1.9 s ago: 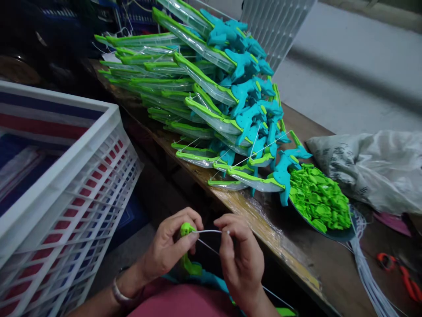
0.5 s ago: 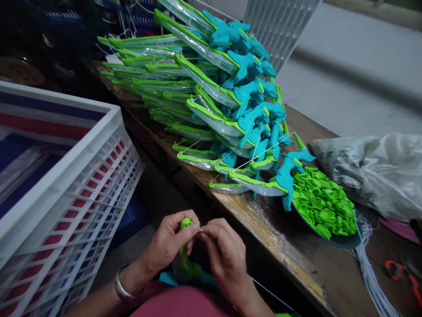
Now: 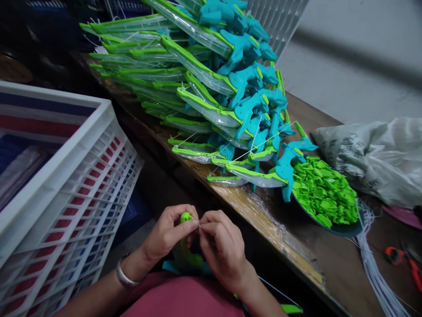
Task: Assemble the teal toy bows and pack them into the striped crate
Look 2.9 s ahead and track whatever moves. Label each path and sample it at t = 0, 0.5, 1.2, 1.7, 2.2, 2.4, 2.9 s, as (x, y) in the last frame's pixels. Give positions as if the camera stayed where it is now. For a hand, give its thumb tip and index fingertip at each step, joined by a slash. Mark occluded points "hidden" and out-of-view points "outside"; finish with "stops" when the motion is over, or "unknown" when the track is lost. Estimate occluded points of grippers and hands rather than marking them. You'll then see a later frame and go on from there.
teal and green toy bow: (201, 268) (203, 269) (202, 269) (203, 270) (194, 268) (190, 265) (278, 194)
white string: (199, 226) (201, 222) (200, 217) (199, 217) (208, 237) (215, 246) (235, 140)
left hand: (199, 221)/(194, 230) (199, 216)/(196, 227) (199, 214)/(196, 226) (199, 216)/(196, 228) (205, 221)/(202, 233) (216, 230)/(212, 241) (175, 126)/(172, 128)
right hand: (203, 231)/(199, 236) (207, 223)/(202, 227) (205, 221)/(200, 221) (200, 225)/(198, 222) (219, 246)/(217, 260) (221, 258)/(216, 272) outside

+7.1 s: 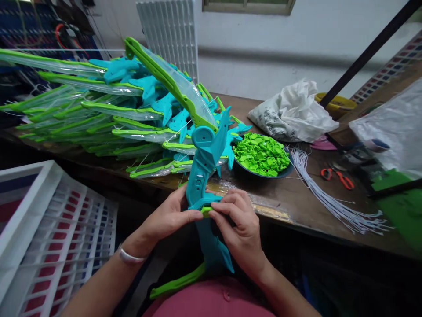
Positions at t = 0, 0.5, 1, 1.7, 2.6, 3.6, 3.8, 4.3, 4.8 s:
teal and green toy bow: (200, 201) (204, 205) (204, 213) (207, 221) (206, 219) (204, 215) (202, 216) (207, 225) (210, 218)
small green plastic cap: (206, 210) (215, 214) (214, 222) (215, 230) (214, 228) (210, 222) (208, 222) (214, 232) (216, 226)
left hand: (207, 214)/(208, 190) (214, 218)/(212, 196) (214, 225)/(212, 200) (214, 233)/(210, 213) (216, 230)/(214, 210) (211, 224)/(206, 208) (209, 227)/(206, 213) (213, 235)/(212, 223) (217, 227)/(214, 218)
right hand: (213, 210)/(210, 210) (220, 217)/(223, 214) (216, 224)/(222, 210) (216, 232)/(216, 215) (217, 234)/(219, 227) (209, 223)/(214, 215) (208, 222)/(213, 214) (213, 233)/(217, 226) (216, 232)/(219, 223)

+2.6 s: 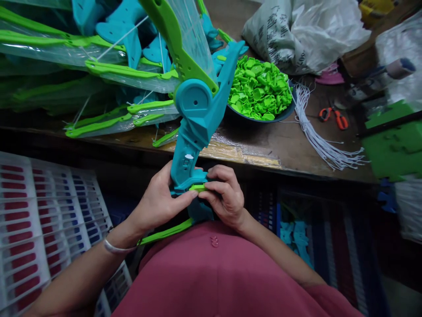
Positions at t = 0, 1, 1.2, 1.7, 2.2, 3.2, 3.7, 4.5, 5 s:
teal and green toy bow: (187, 180) (185, 175) (184, 175) (190, 184) (193, 177) (181, 131) (118, 201) (129, 228) (133, 226)
small green plastic cap: (197, 188) (194, 181) (191, 181) (199, 190) (201, 184) (191, 143) hidden hidden hidden
small green plastic cap: hidden hidden hidden hidden hidden hidden (215, 123) (148, 231) (155, 225)
left hand: (200, 189)/(196, 168) (195, 183)/(188, 166) (193, 187)/(189, 171) (198, 194)/(196, 182) (201, 186)/(199, 175) (187, 136)/(180, 117) (62, 219)/(133, 163) (117, 233)/(144, 206) (124, 236)/(148, 207)
right hand: (201, 194)/(203, 187) (192, 183)/(198, 173) (191, 181)/(197, 171) (197, 192)/(202, 183) (200, 191)/(205, 180) (256, 92)/(255, 89) (222, 121)/(219, 121) (158, 243)/(148, 242) (163, 237)/(160, 238)

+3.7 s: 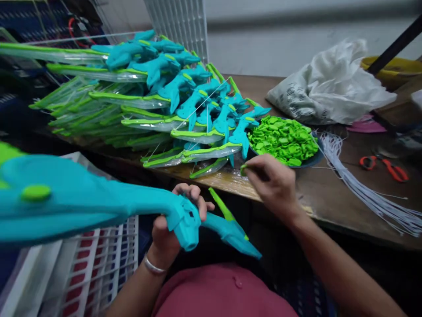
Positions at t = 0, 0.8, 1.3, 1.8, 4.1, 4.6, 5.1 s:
teal and green toy bow: (181, 214) (175, 239) (178, 239) (179, 238) hidden (229, 234) (221, 241)
small green plastic cap: (243, 168) (187, 246) (191, 243) (191, 242) hidden (225, 231) (218, 243)
white string: hidden hidden hidden hidden (327, 162) (225, 263) (241, 211)
left hand: (163, 216)/(189, 191) (170, 240)/(185, 225) (174, 243)/(188, 226) (173, 243)/(187, 226) unknown
right hand: (249, 168)/(246, 167) (193, 259)/(186, 256) (197, 255)/(194, 255) (196, 262)/(194, 257) (327, 172)/(323, 175) (227, 268)/(228, 260) (255, 225)/(241, 224)

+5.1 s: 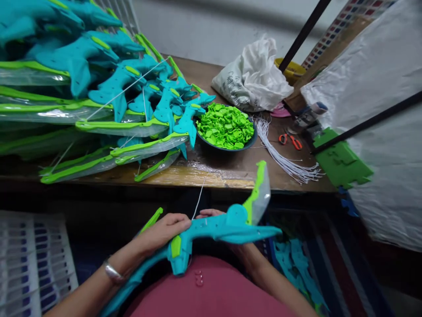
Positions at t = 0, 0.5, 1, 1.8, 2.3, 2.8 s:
teal and green toy bow: (179, 242) (185, 251) (184, 249) (171, 236) (170, 237) (168, 238)
small green plastic cap: (176, 246) (181, 256) (179, 253) hidden hidden hidden
white string: (198, 203) (212, 209) (215, 219) (245, 179) stops
left hand: (194, 222)/(187, 234) (198, 231)/(188, 243) (196, 230)/(193, 239) (177, 239)/(177, 229) (175, 241)/(176, 229) (173, 243)/(173, 228)
right hand: (211, 212)/(199, 215) (224, 193)/(214, 192) (223, 194)/(220, 195) (247, 179)/(244, 182) (246, 179)/(243, 183) (242, 178)/(240, 180)

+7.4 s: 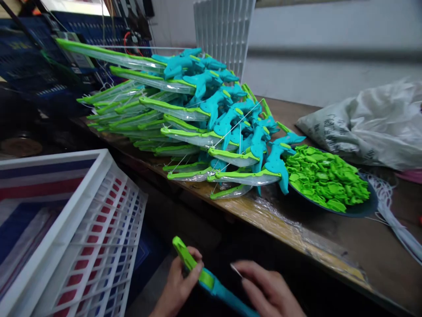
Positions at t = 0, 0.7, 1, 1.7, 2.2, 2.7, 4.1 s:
teal and green toy bow: (241, 306) (204, 279) (203, 284) (213, 289) (207, 280) (188, 261) (162, 269)
white string: (237, 270) (208, 257) (208, 255) (214, 242) (194, 263) (177, 241) (165, 268)
left hand: (202, 264)/(199, 260) (197, 264)/(196, 261) (185, 261)/(182, 249) (173, 249)/(179, 250) (170, 241)/(182, 245) (164, 245)/(180, 253) (153, 273)/(174, 274)
right hand: (231, 272)/(219, 259) (203, 289)/(203, 275) (203, 291)/(204, 272) (214, 258)/(208, 254) (203, 256)/(198, 268) (187, 239)/(179, 243) (173, 270)/(165, 266)

